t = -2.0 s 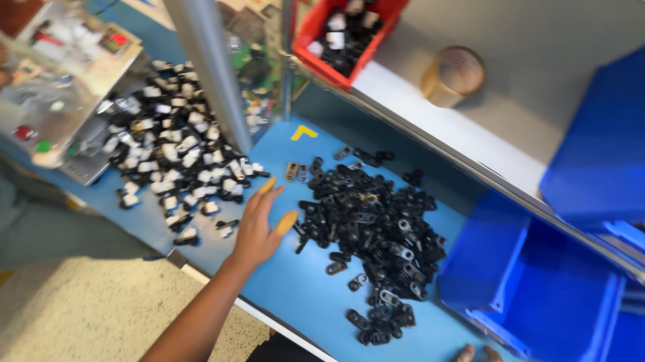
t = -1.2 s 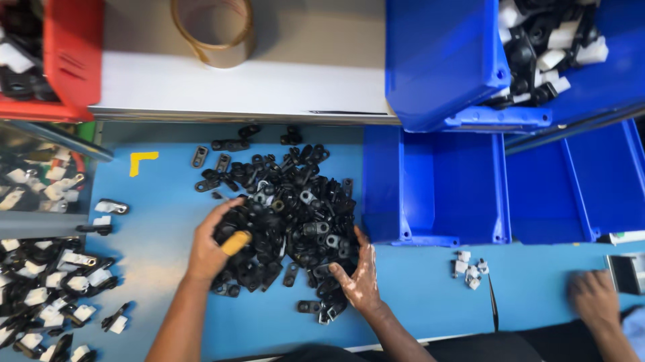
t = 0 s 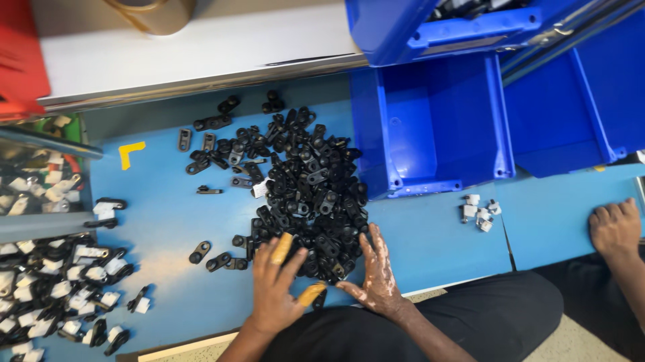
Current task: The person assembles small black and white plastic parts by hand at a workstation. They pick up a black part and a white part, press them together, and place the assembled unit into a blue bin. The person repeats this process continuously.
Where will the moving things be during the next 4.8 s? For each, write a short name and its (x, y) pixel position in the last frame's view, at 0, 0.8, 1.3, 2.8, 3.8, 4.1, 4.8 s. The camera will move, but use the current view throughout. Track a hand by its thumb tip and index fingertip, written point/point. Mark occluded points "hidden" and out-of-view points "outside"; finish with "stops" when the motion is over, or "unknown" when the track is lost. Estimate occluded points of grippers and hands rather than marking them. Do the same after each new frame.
pile of black plastic parts: (307, 209) (299, 213) (304, 212) (306, 213) (327, 223) (303, 232) (313, 224)
white paper scrap: (260, 188) (259, 192) (260, 187) (369, 232) (254, 154) outside hidden
left hand: (317, 285)/(300, 250) (301, 295)/(263, 253) (332, 299)/(295, 248) (303, 156)/(292, 120) (297, 225)/(286, 196) (240, 174)/(211, 147) (273, 191)/(283, 164)
right hand: (338, 286)/(363, 236) (257, 196)/(255, 160) (274, 187)/(265, 167) (376, 240)/(380, 227) (284, 157)/(292, 129) (93, 59)/outside (471, 250)/(478, 241)

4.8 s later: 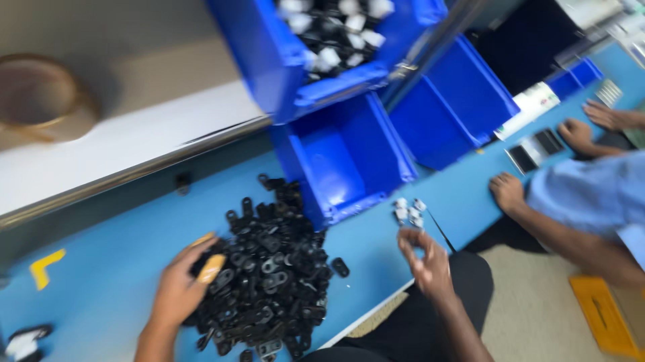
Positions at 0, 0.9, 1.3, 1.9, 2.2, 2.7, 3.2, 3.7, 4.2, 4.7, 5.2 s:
pile of black plastic parts: (264, 280) (278, 281) (285, 284) (268, 278) stops
bunch of small white plastic parts: (409, 212) (357, 258) stops
white plastic part: hidden hidden hidden hidden hidden (361, 250) (360, 287) (357, 306) (362, 302) (372, 307) (387, 310)
black oval plastic part: hidden hidden hidden hidden hidden (338, 293) (356, 313) (361, 322) (372, 316) (388, 322) (397, 333)
left hand: (214, 265)/(216, 236) (267, 238)/(262, 221) (266, 292)/(278, 260) (291, 275)/(308, 255) (321, 278)/(325, 255) (306, 291)/(312, 263) (327, 297)/(336, 288) (335, 298)/(341, 295) (340, 305)/(335, 281) (349, 314)/(345, 292) (348, 314)/(346, 294)
right hand: (402, 245)/(406, 235) (348, 259)/(353, 235) (378, 179)/(408, 163) (373, 197)/(384, 191) (371, 240)/(382, 222) (359, 253)/(356, 242) (359, 296)/(357, 279) (357, 307)/(355, 297) (355, 314)/(366, 291) (361, 318)/(374, 295) (367, 317)/(377, 298)

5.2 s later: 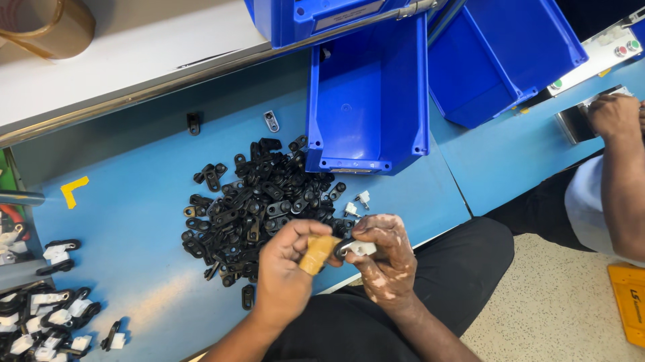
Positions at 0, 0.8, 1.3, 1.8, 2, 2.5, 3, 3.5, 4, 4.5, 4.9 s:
white plastic part: (363, 248) (338, 271) (345, 263) (317, 93) stops
black oval plastic part: (345, 248) (344, 251) (342, 250) (322, 91) stops
white plastic part: hidden hidden hidden hidden (361, 197) (371, 201) (370, 217) (332, 240) (333, 240) (340, 243) (355, 247)
black oval plastic part: hidden hidden hidden hidden hidden hidden (332, 217) (321, 244) (322, 241) (328, 240) (334, 237)
left hand: (328, 251)/(329, 232) (329, 246)/(330, 232) (328, 251)/(333, 233) (333, 241)/(332, 224) (347, 220)/(340, 211) (340, 221)/(337, 213) (322, 230)/(342, 206) (325, 237)/(332, 239) (323, 245)/(324, 217) (324, 250)/(323, 230) (330, 244)/(324, 229)
right hand: (346, 256)/(359, 239) (323, 284)/(350, 257) (324, 282)/(353, 252) (365, 202)/(374, 184) (363, 202)/(366, 187) (369, 206)/(374, 195) (369, 226)/(372, 212) (346, 245)/(341, 238) (336, 249)/(348, 230) (339, 255)/(353, 234) (342, 246)/(354, 237)

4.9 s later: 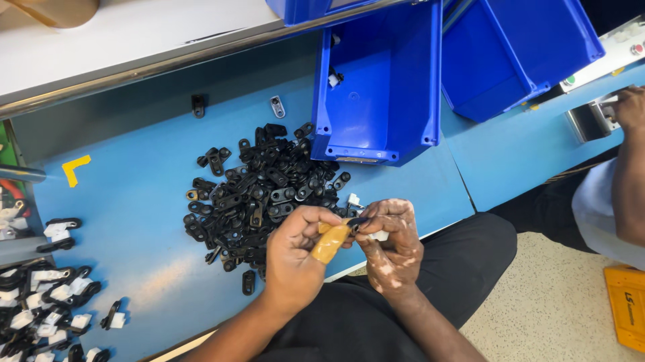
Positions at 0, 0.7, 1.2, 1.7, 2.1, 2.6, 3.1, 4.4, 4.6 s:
white plastic part: (375, 235) (340, 241) (333, 242) (353, 92) stops
black oval plastic part: (358, 223) (336, 229) (328, 229) (342, 96) stops
white plastic part: hidden hidden hidden (360, 216) (360, 216) (362, 216) (373, 216) (337, 255) (345, 251)
black oval plastic part: hidden hidden hidden hidden hidden hidden (255, 220) (309, 272) (304, 275)
left hand: (342, 233)/(337, 217) (325, 216)/(330, 200) (333, 217)/(330, 198) (277, 270)/(279, 254) (287, 299)/(304, 286) (297, 286)/(310, 274) (257, 227)/(258, 221) (329, 253)/(336, 245) (333, 263)/(334, 243)
right hand: (354, 235)/(367, 227) (337, 243)/(350, 226) (336, 248)/(344, 229) (372, 206)/(389, 174) (376, 228)/(380, 213) (362, 225)/(361, 209) (375, 218)/(374, 204) (348, 257)/(342, 251) (353, 258)/(351, 240)

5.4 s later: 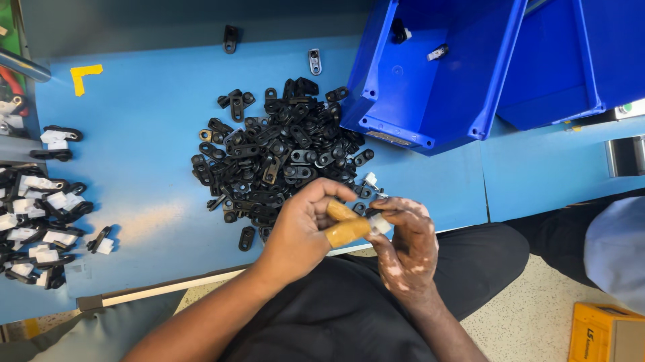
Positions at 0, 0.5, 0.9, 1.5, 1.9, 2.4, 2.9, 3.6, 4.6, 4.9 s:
white plastic part: (379, 224) (397, 228) (377, 216) (366, 238) (408, 42) hidden hidden hidden hidden hidden
black oval plastic part: (369, 217) (376, 215) (363, 200) (366, 227) (407, 18) stops
white plastic part: (380, 197) (380, 197) (380, 197) (380, 197) (380, 197) (401, 192) (362, 209) (354, 231) (374, 225) (385, 245)
black oval plastic part: hidden hidden hidden hidden hidden (229, 243) (316, 220) (336, 231) (354, 229) (356, 239)
left hand: (350, 226)/(351, 204) (355, 220)/(350, 198) (355, 216)/(352, 193) (356, 219)/(358, 195) (257, 220)/(255, 200) (242, 237)/(227, 230) (307, 215)/(317, 201) (330, 220)/(340, 228) (341, 226)/(348, 202) (354, 229)/(353, 208)
right hand: (366, 234)/(388, 216) (374, 226)/(386, 218) (362, 227)/(375, 208) (345, 246)/(381, 229) (400, 188)/(425, 158) (398, 196)/(396, 187) (367, 221)/(374, 195) (367, 241)/(359, 233) (372, 232)/(391, 215) (368, 244)/(385, 228)

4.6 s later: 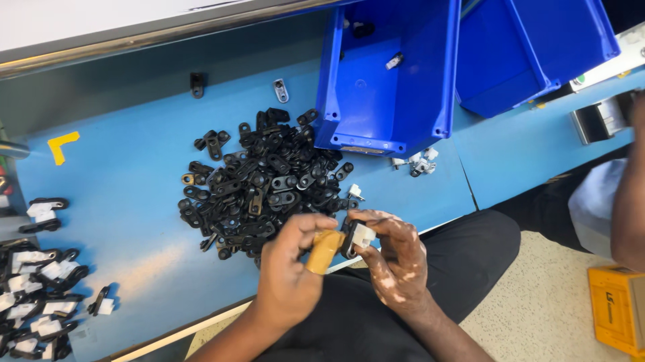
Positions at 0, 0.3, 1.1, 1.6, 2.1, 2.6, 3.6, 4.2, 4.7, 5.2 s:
white plastic part: (363, 235) (376, 253) (353, 243) (354, 245) (400, 36) stops
black oval plastic part: (350, 239) (354, 247) (346, 228) (358, 222) (425, 20) stops
white plastic part: hidden hidden hidden hidden hidden (374, 180) (371, 207) (362, 231) (360, 227) (367, 237)
black oval plastic part: (198, 84) (198, 84) (198, 84) (198, 84) (243, 71) (273, 62) (307, 203) (350, 234) (363, 239) (363, 225)
left hand: (329, 243)/(331, 218) (342, 243)/(337, 223) (340, 221)/(333, 203) (343, 235)/(337, 209) (237, 75)/(219, 54) (269, 70)/(256, 60) (293, 204)/(303, 189) (340, 232)/(347, 223) (344, 244)/(348, 220) (355, 244)/(347, 221)
right hand: (361, 243)/(375, 224) (357, 256)/(370, 238) (344, 255)/(356, 228) (338, 261)/(360, 232) (432, 157)/(449, 149) (369, 179)/(377, 176) (375, 219)/(374, 203) (367, 239)/(368, 231) (365, 235)/(366, 216) (359, 253)/(378, 223)

